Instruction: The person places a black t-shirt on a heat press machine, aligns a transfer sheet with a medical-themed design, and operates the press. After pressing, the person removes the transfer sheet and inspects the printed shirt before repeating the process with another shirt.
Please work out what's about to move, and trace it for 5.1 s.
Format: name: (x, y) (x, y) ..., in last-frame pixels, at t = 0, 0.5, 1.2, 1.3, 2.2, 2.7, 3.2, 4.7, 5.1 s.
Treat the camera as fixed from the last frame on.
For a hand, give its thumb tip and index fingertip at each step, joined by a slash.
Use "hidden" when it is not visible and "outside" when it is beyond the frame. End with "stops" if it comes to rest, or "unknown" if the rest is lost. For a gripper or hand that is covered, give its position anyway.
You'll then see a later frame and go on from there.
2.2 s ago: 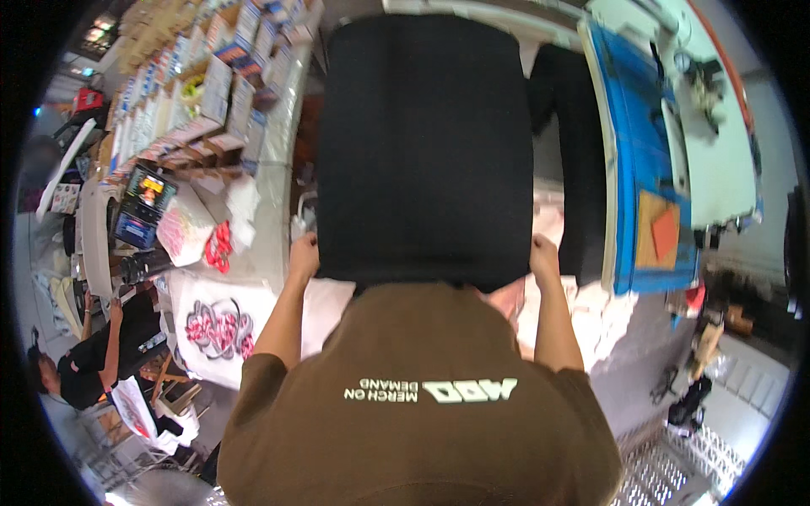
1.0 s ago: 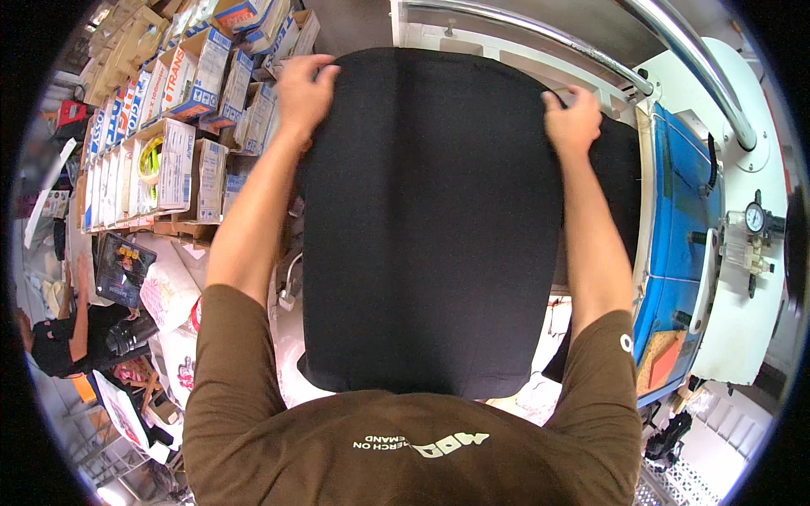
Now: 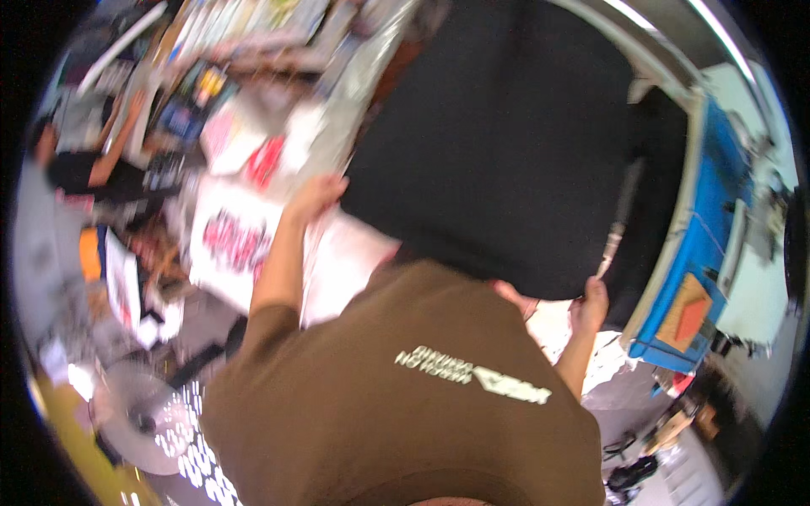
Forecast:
black t-shirt: (500, 145) (500, 147) (513, 125) (512, 120) (513, 123) (504, 125) (504, 124) (510, 129) (506, 138)
left hand: (346, 183)/(351, 184) (338, 179)/(346, 181) (377, 127)/(400, 141) (394, 79)/(425, 99) (406, 10)/(413, 14) (414, 12)/(417, 11) (413, 12)/(416, 12) (342, 174)/(349, 173) (331, 175)/(342, 170)
right hand: (591, 279)/(586, 273) (593, 276)/(589, 269) (595, 219)/(578, 208) (614, 176)/(590, 168) (647, 135)/(639, 140) (646, 141)/(637, 144) (646, 140)/(635, 142) (592, 272)/(585, 267) (591, 269)/(584, 262)

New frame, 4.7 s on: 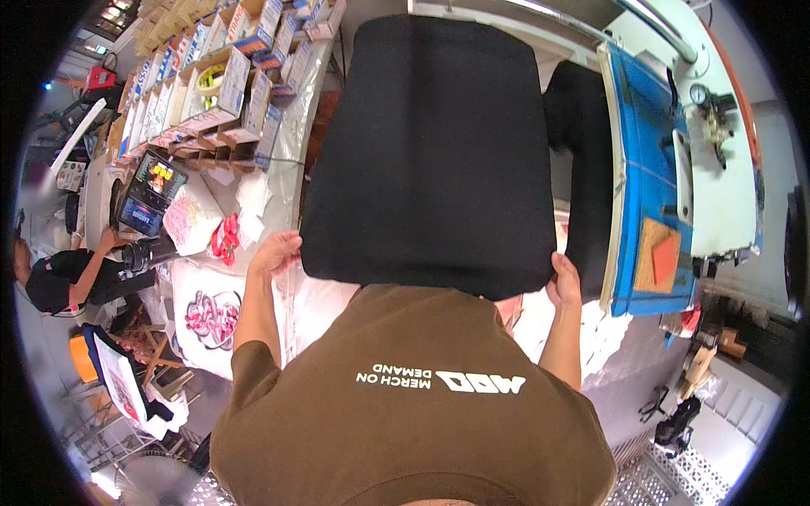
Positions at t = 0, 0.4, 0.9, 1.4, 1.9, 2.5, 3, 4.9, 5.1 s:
black t-shirt: (437, 152) (435, 161) (432, 156) (435, 137) (440, 135) (433, 142) (428, 149) (439, 148) (439, 148)
transfer sheet with medical design: (211, 319) (211, 319) (211, 319) (211, 319) (211, 319) (211, 319) (211, 319) (440, 160) (438, 158)
left hand: (297, 238)/(303, 235) (287, 240)/(296, 234) (312, 244)/(315, 244) (436, 81)/(436, 62) (433, 54)/(435, 47) (316, 93)/(331, 99) (350, 226)/(363, 225) (401, 228)/(405, 203) (384, 218)/(386, 191)
right hand: (555, 255)/(547, 253) (553, 252)/(544, 249) (548, 255)/(543, 255) (458, 77)/(468, 58) (465, 57)/(476, 52) (553, 112)/(543, 113) (525, 221)/(511, 219) (505, 176)/(502, 167) (513, 198)/(526, 176)

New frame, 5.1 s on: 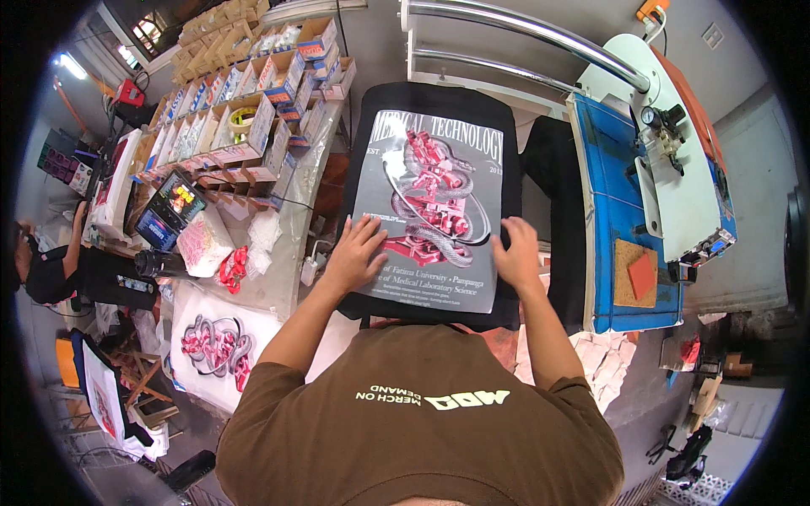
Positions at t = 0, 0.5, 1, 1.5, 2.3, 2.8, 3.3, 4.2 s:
left hand: (382, 257)/(384, 233) (371, 226)/(373, 205) (385, 145)/(387, 130) (387, 152)/(386, 131) (434, 130)/(437, 115) (434, 129)/(437, 111) (429, 120)/(430, 108) (382, 156)/(380, 146)
right hand: (496, 240)/(506, 221) (480, 242)/(497, 220) (485, 167)/(499, 149) (491, 171)/(499, 150) (490, 172)/(496, 150) unknown

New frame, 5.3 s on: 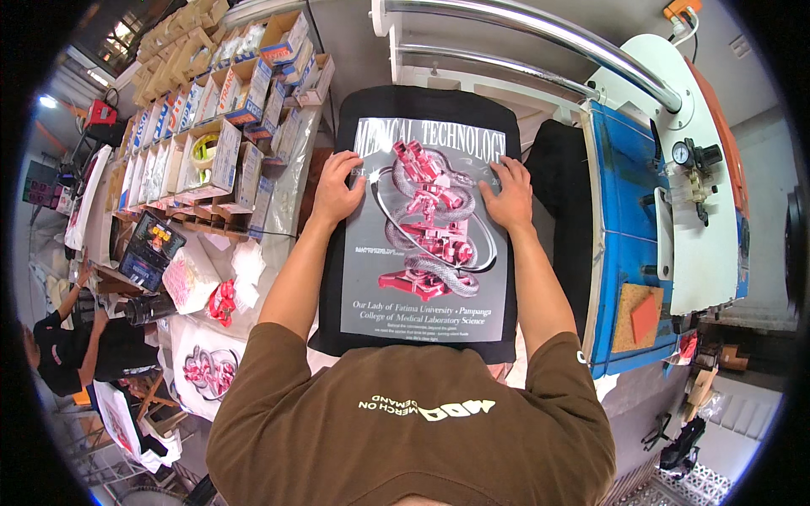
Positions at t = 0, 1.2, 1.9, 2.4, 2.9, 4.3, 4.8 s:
left hand: (362, 179)/(360, 163) (318, 128)/(325, 128) (332, 223)/(334, 213) (356, 263)/(351, 242) (354, 262)/(350, 241) (280, 283)/(285, 278) (289, 289)/(295, 279)
right hand: (484, 186)/(494, 165) (537, 159)/(539, 155) (509, 253)/(515, 240) (489, 289)/(497, 269) (488, 288)/(496, 269) (549, 306)/(542, 303) (549, 299)/(544, 296)

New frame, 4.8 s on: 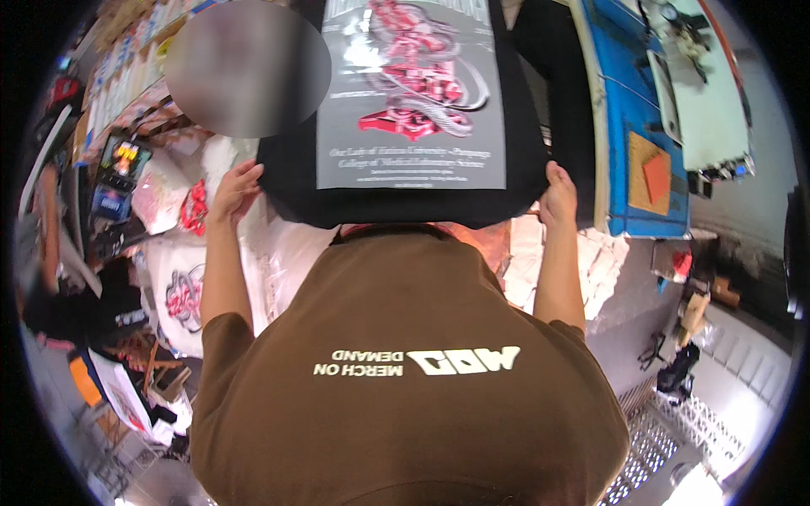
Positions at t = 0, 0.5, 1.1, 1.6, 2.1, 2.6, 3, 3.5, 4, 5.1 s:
left hand: (261, 166)/(267, 157) (267, 161)/(269, 155) (325, 165)/(320, 154) (324, 164)/(320, 152) (298, 136)/(311, 140) (251, 164)/(258, 160) (280, 159)/(283, 160) (303, 26)/(327, 36) (287, 12)/(297, 12) (335, 157)/(332, 140)
right hand: (550, 162)/(543, 161) (546, 162)/(546, 163) (492, 170)/(498, 156) (490, 171)/(498, 158) (524, 153)/(518, 150) (547, 167)/(542, 163) (518, 166)/(517, 165) (503, 37)/(490, 44) (523, 20)/(516, 22) (480, 162)/(496, 142)

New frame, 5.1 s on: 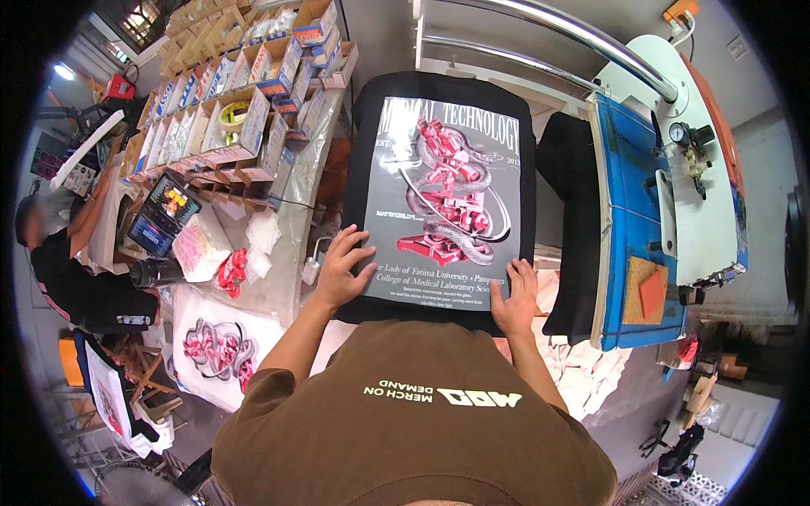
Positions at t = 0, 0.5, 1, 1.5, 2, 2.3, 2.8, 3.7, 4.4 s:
transfer sheet with medical design: (444, 200) (444, 201) (447, 207) (448, 216) (450, 217) (448, 219) (446, 227) (374, 255) hidden
blue and white heat press head: (652, 213) (652, 213) (652, 213) (652, 213) (655, 219) (652, 219) (646, 222) (514, 221) (443, 230)
left hand: (372, 267)/(372, 252) (373, 268)/(372, 252) (380, 252)/(379, 244) (438, 310)/(440, 304) (439, 308)/(441, 302) (439, 306)/(441, 299) (445, 298)/(445, 288) (348, 338)/(346, 337) (372, 382)/(373, 378)
right hand: (495, 283)/(511, 267) (495, 283)/(510, 267) (578, 267)/(578, 267) (687, 293)/(695, 294) (679, 268)/(690, 279) (675, 269)/(689, 275) (673, 271)/(685, 275) (525, 275)/(623, 244) (429, 281)/(503, 228)

